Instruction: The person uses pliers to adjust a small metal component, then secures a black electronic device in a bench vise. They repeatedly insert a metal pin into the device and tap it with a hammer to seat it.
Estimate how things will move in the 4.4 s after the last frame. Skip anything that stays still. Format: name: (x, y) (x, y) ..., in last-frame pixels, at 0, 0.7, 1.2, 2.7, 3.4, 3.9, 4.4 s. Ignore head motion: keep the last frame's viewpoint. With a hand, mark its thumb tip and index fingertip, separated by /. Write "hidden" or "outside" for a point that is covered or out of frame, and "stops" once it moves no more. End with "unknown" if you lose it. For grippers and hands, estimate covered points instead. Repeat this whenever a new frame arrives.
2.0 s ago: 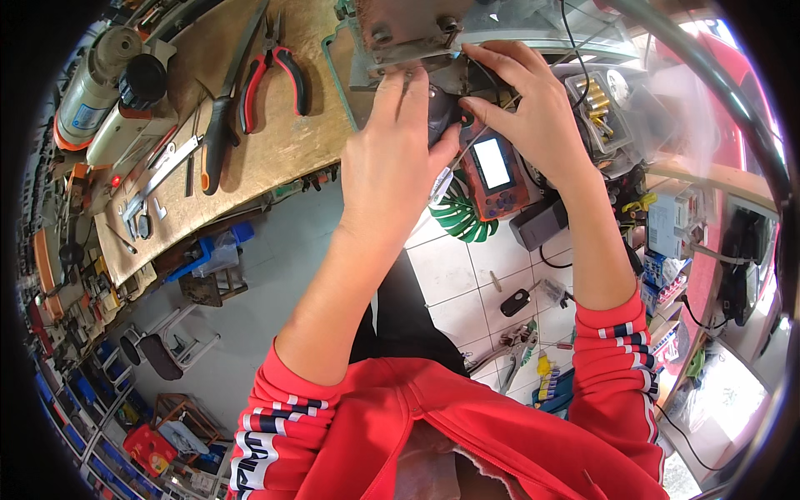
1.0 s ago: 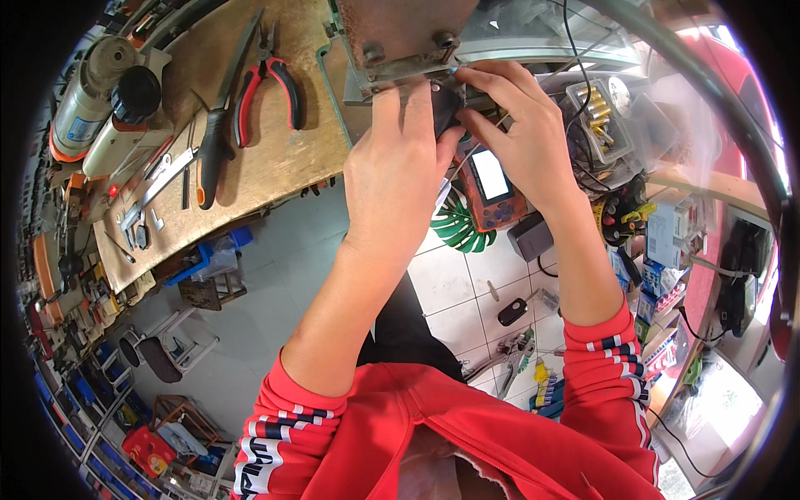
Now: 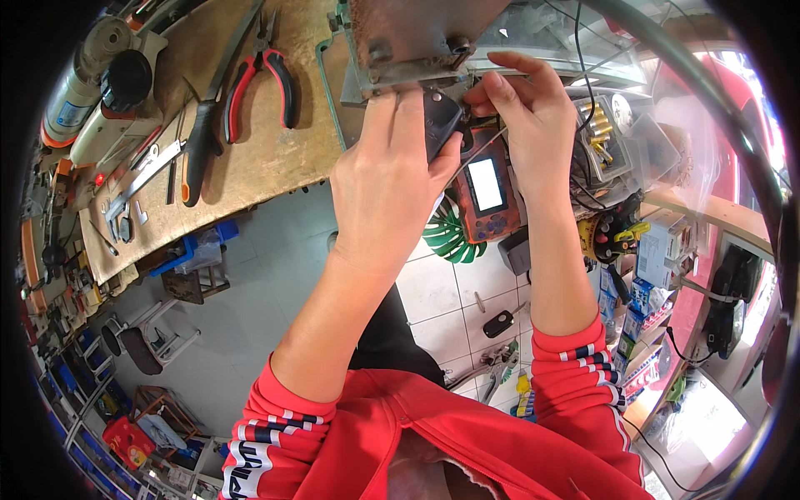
black car key fob: (439, 119) (445, 120) (442, 123) (415, 142) (394, 143) (359, 153) (373, 135)
left hand: (448, 138)/(414, 90) (447, 148)/(424, 87) (446, 146)/(420, 84) (427, 167)/(403, 102) (415, 161)/(388, 95) (380, 168)/(349, 102) (385, 150)/(356, 87)
right hand: (486, 73)/(488, 72) (475, 73)/(474, 67) (469, 87)/(467, 71) (461, 99)/(459, 88) (468, 87)/(469, 76) (470, 91)/(477, 77) (472, 90)/(482, 77)

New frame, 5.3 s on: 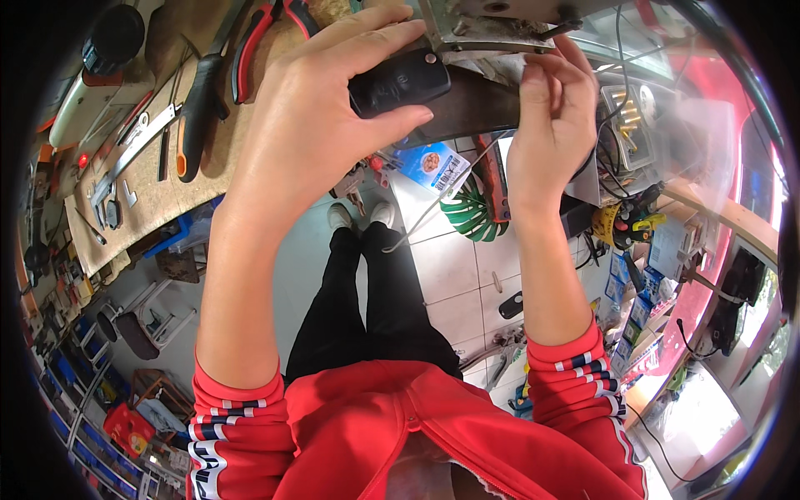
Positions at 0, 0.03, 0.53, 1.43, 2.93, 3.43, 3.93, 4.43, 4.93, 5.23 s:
black car key fob: (401, 82) (402, 84) (417, 79) (425, 84) (426, 96) (438, 109) (467, 100) (471, 101) (479, 94) (487, 89)
left hand: (422, 119)/(407, 25) (425, 120)/(409, 24) (410, 107)/(406, 23) (425, 106)/(422, 22) (428, 120)/(431, 47) (456, 133)/(438, 58) (484, 122)/(457, 52) (484, 121)/(457, 53) (485, 113)/(458, 51) (486, 111)/(468, 46)
right hand: (533, 67)/(535, 59) (536, 69)/(538, 61) (475, 58)/(486, 46) (473, 53)/(473, 36) (715, 213)/(713, 184) (660, 151)/(656, 128) (496, 95)/(510, 33) (491, 106)/(508, 41) stops

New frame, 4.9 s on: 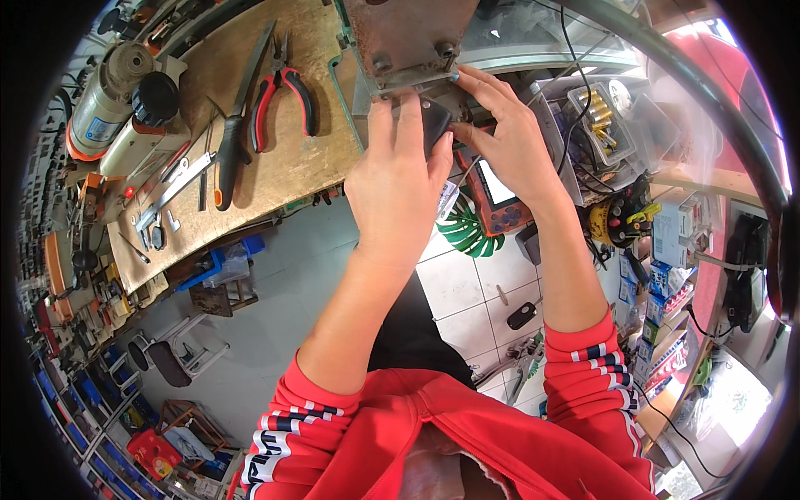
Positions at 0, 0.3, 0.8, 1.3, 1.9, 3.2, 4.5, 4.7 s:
black car key fob: (434, 124) (440, 119) (443, 117) (438, 127) (431, 145) (432, 132) (368, 130) (363, 136)
left hand: (443, 138)/(410, 94) (445, 137)/(416, 88) (451, 131)/(419, 91) (446, 140)/(417, 91) (437, 159)/(409, 103) (440, 146)/(413, 92) (386, 135)/(364, 80) (374, 144)/(358, 83)
right hand: (453, 127)/(451, 71) (454, 129)/(450, 71) (456, 130)/(450, 73) (455, 128)/(454, 70) (455, 127)/(457, 73) (455, 112)/(455, 60) (414, 329)/(413, 299) (410, 333)/(405, 306)

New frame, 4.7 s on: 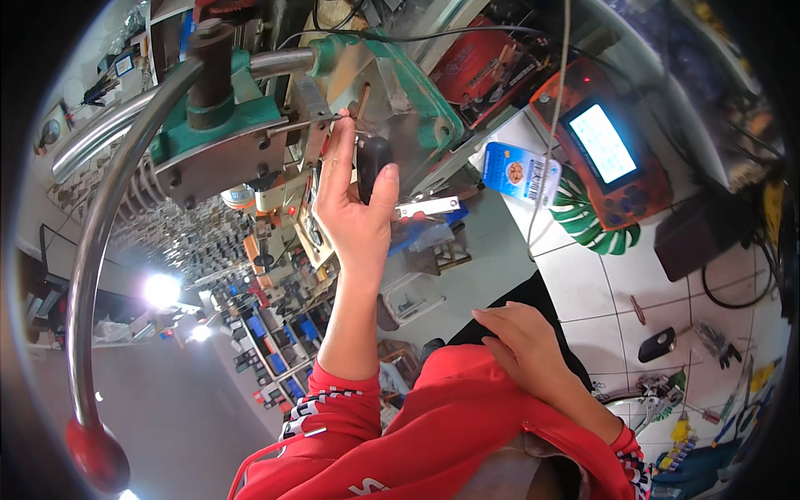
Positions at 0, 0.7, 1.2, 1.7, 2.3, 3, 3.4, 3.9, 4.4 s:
black car key fob: (374, 164) (365, 180) (360, 189) (371, 183) (385, 156) (422, 132) (434, 113) (427, 111) (432, 104)
metal press lever with red knob: (102, 212) (102, 212) (102, 212) (102, 212) (102, 212) (102, 212) (102, 212) (102, 212) (96, 358)
left hand: (389, 166)/(346, 121) (375, 195)/(334, 136) (365, 199)/(329, 138) (379, 185)/(339, 133) (405, 156)/(361, 113) (439, 142)/(392, 100) (448, 128)/(402, 93) (440, 121)/(393, 91) (446, 115)/(397, 85)
right hand: (489, 340)/(477, 313) (504, 325)/(496, 297) (508, 319)/(497, 291) (508, 317)/(497, 289) (514, 296)/(499, 258) (444, 97)/(402, 42) (440, 79)/(398, 31) unknown

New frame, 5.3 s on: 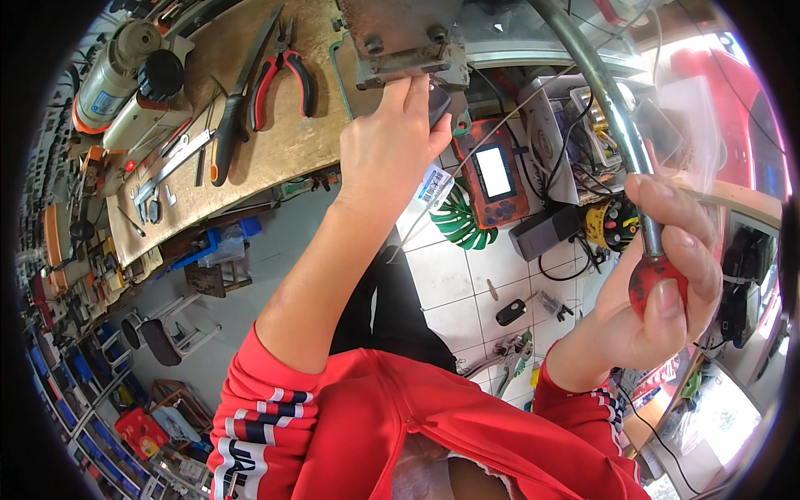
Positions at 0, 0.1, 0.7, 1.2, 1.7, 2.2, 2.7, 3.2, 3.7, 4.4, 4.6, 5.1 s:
metal press lever with red knob: (619, 119) (618, 117) (645, 128) (661, 134) (699, 91) stops
right hand: (658, 305)/(662, 214) (659, 306)/(664, 214) (681, 306)/(686, 168) (730, 290)/(746, 169) (553, 80)/(554, 39) (478, 70)/(465, 33) (567, 57)/(562, 36) (439, 84)/(440, 71) (439, 86)/(440, 72) (442, 91)/(442, 70) (441, 91)/(438, 74) (438, 86)/(438, 73)

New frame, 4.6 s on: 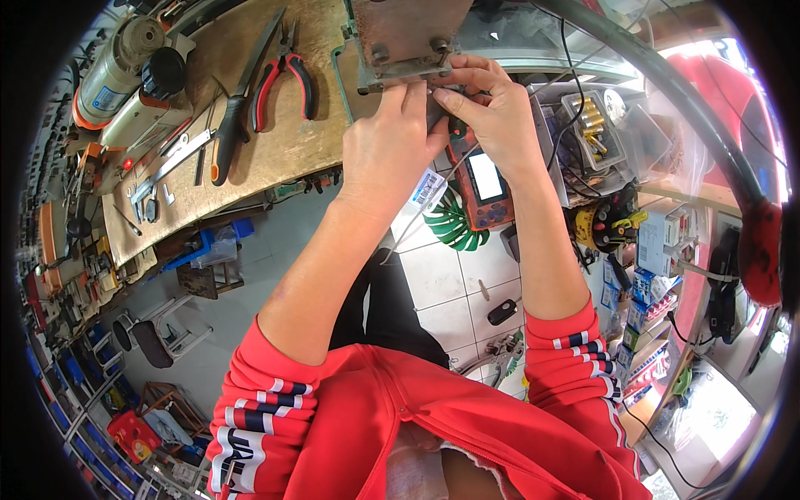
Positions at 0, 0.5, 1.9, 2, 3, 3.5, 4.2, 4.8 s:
metal press lever with red knob: (685, 100) (685, 100) (677, 107) (673, 111) (626, 144) (638, 151) (642, 139) (644, 135)
right hand: (438, 97)/(436, 80) (435, 92)/(435, 80) (777, 258)/(776, 179) (764, 262)/(760, 179) (679, 294)/(679, 221) (679, 315)/(660, 233) (706, 297)/(704, 199) (713, 297)/(717, 216)

